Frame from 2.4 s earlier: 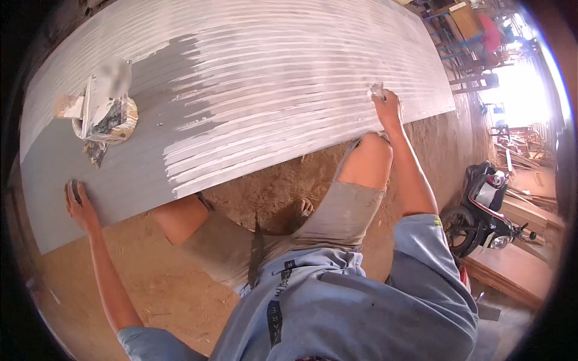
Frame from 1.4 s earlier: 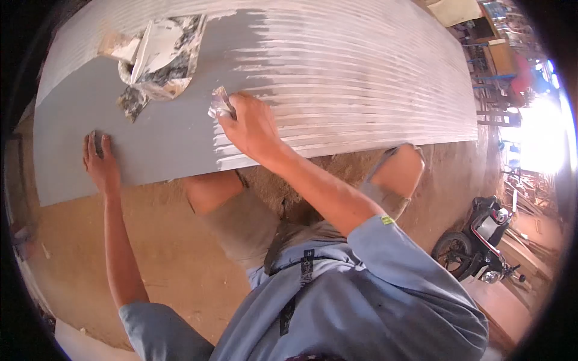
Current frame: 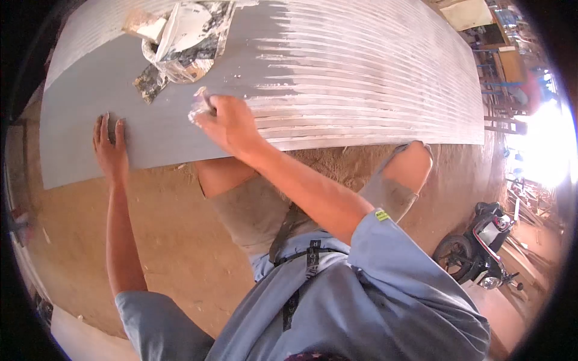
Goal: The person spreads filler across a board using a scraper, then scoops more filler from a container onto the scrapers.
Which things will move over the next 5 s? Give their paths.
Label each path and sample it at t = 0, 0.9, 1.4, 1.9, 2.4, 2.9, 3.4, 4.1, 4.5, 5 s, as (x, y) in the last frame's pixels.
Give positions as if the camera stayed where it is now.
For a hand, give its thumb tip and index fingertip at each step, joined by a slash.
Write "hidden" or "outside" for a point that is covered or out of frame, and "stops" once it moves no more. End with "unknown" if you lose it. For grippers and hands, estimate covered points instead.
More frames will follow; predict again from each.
small filler-smeared spreader: (201, 104) (391, 108) (260, 101) (382, 116) (397, 118) (291, 116) (303, 95) (364, 90) (395, 89) (334, 73)
left hand: (118, 123)/(106, 115) (114, 127)/(108, 113) (113, 128)/(107, 114) stops
right hand: (206, 115)/(211, 112) (391, 110)/(393, 105) (261, 115)/(268, 108) (377, 120)/(377, 112) (395, 121)/(399, 120) (290, 124)/(298, 119) (299, 103)/(296, 103) (359, 90)/(363, 86) (391, 88)/(390, 92) (334, 81)/(337, 83)

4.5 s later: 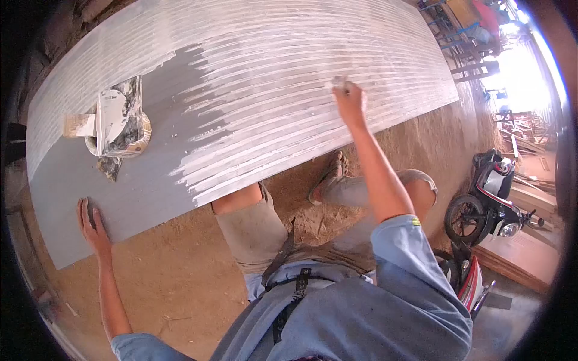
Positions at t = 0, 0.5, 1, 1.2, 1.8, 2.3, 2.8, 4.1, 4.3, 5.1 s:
small filler-smeared spreader: (339, 85) (266, 97) (321, 38) (298, 42) (206, 112) (388, 112) (373, 116) (173, 201) (331, 141) (329, 139)
right hand: (333, 86)/(335, 90) (267, 105)/(273, 104) (318, 39)/(322, 45) (294, 44)/(299, 46) (206, 116)/(207, 117) (384, 112)/(391, 110) (370, 118)/(374, 110) (174, 209)/(181, 201) (327, 144)/(328, 131) (327, 142)/(333, 138)

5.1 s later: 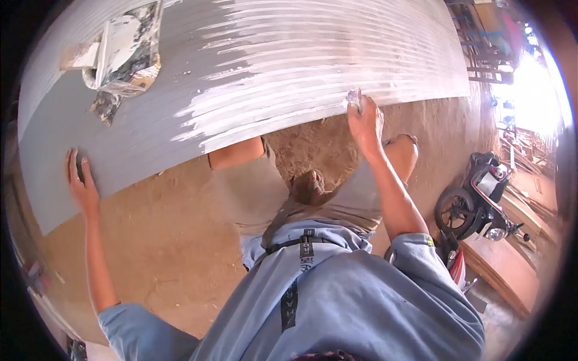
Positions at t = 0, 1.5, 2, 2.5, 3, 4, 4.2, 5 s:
small filler-smeared spreader: (353, 99) (395, 86) (380, 82) (357, 82) (342, 94) (269, 95) (332, 89) (200, 106)
left hand: (82, 160)/(74, 148) (84, 157)/(76, 150) (85, 157)/(75, 153) (86, 159)/(76, 153) (76, 172)/(74, 159) (67, 193)/(65, 173) stops
right hand: (352, 102)/(356, 100) (390, 88)/(392, 89) (379, 85)/(376, 82) (354, 89)/(358, 92) (340, 99)/(346, 92) (261, 102)/(269, 95) (323, 90)/(335, 86) (196, 117)/(207, 112)

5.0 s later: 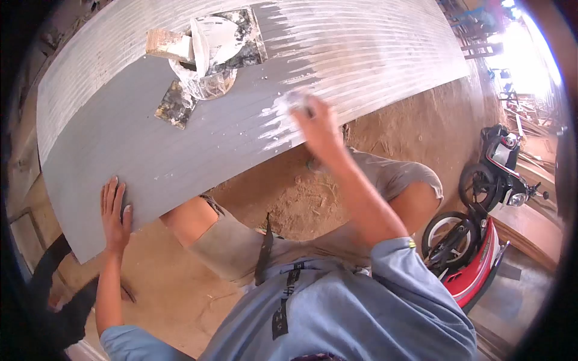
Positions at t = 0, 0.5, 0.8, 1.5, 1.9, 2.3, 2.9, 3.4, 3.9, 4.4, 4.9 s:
small filler-smeared spreader: (294, 102) (315, 91) (250, 113) (314, 83) (209, 123) (276, 128) (304, 105) (322, 81) (334, 30) (346, 30) (346, 30)
dark stained metal scraper: (176, 106) (176, 106) (176, 106) (176, 106) (176, 106) (176, 106) (176, 106) (176, 106) (165, 122) (185, 161) (186, 123)
wide shiny metal scraper: (230, 40) (230, 40) (230, 40) (230, 40) (230, 40) (230, 40) (230, 40) (230, 40) (230, 40) (237, 30) (249, 84)
right hand: (294, 111)/(297, 108) (314, 97)/(321, 91) (258, 120)/(265, 113) (314, 88)/(317, 76) (212, 134)/(219, 128) (276, 133)/(274, 119) (307, 114)/(305, 108) (327, 88)/(324, 78) (336, 29)/(338, 15) (266, 26)/(260, 27) (322, 75)/(277, 67)

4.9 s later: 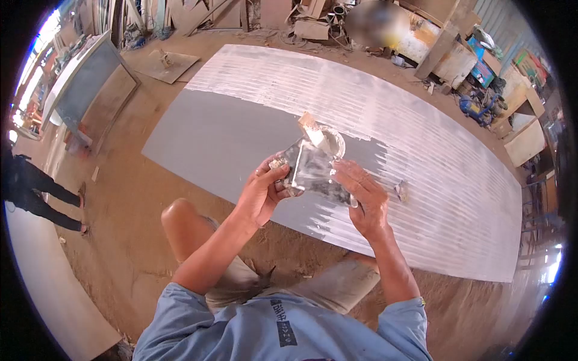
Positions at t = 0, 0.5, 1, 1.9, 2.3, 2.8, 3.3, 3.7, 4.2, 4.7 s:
dark stained metal scraper: (289, 169) (313, 148) (326, 149) (327, 155) (341, 159) (332, 162) (317, 150) (313, 160) (289, 172) (255, 138)
wide shiny metal scraper: (323, 175) (342, 143) (355, 144) (369, 144) (366, 155) (354, 171) (374, 173) (331, 162) (356, 157) (386, 221)
left hand: (286, 166)/(289, 155) (301, 145)/(303, 133) (315, 146)/(317, 134) (319, 148)/(316, 139) (337, 151)/(335, 142) (322, 158)/(323, 150) (294, 143)/(303, 142) (295, 146)/(307, 147) (270, 164)/(277, 164) (254, 146)/(240, 136)
right hand: (356, 195)/(334, 174) (362, 175)/(350, 145) (369, 165)/(364, 143) (368, 166)/(367, 154) (357, 179)/(353, 169) (348, 192)/(344, 183) (384, 195)/(385, 184) (357, 177)/(339, 158) (358, 163)/(350, 148) (393, 233)/(394, 228)

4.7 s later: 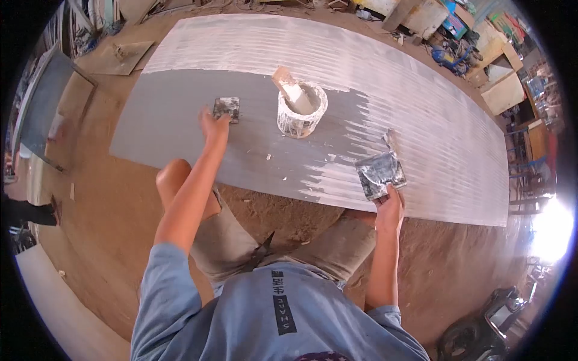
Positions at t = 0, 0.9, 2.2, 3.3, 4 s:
dark stained metal scraper: (227, 109) (213, 108) (213, 108) (213, 108) hidden
wide shiny metal scraper: (380, 174) (380, 179) (354, 160) (234, 95) (223, 95)
round filler container: (301, 110) (246, 99) (178, 93) stops
wooden stirring stick: (288, 87) (232, 80) (209, 73) (179, 51) (181, 54)
left hand: (229, 117)/(211, 110) (264, 113)/(229, 86) (213, 72)/(208, 71) (171, 41)/(170, 42) (175, 41)/(173, 41)
right hand: (389, 186)/(389, 180) (389, 193)/(390, 184) (363, 176)/(368, 163) (248, 94)/(245, 94) (237, 95)/(234, 89)

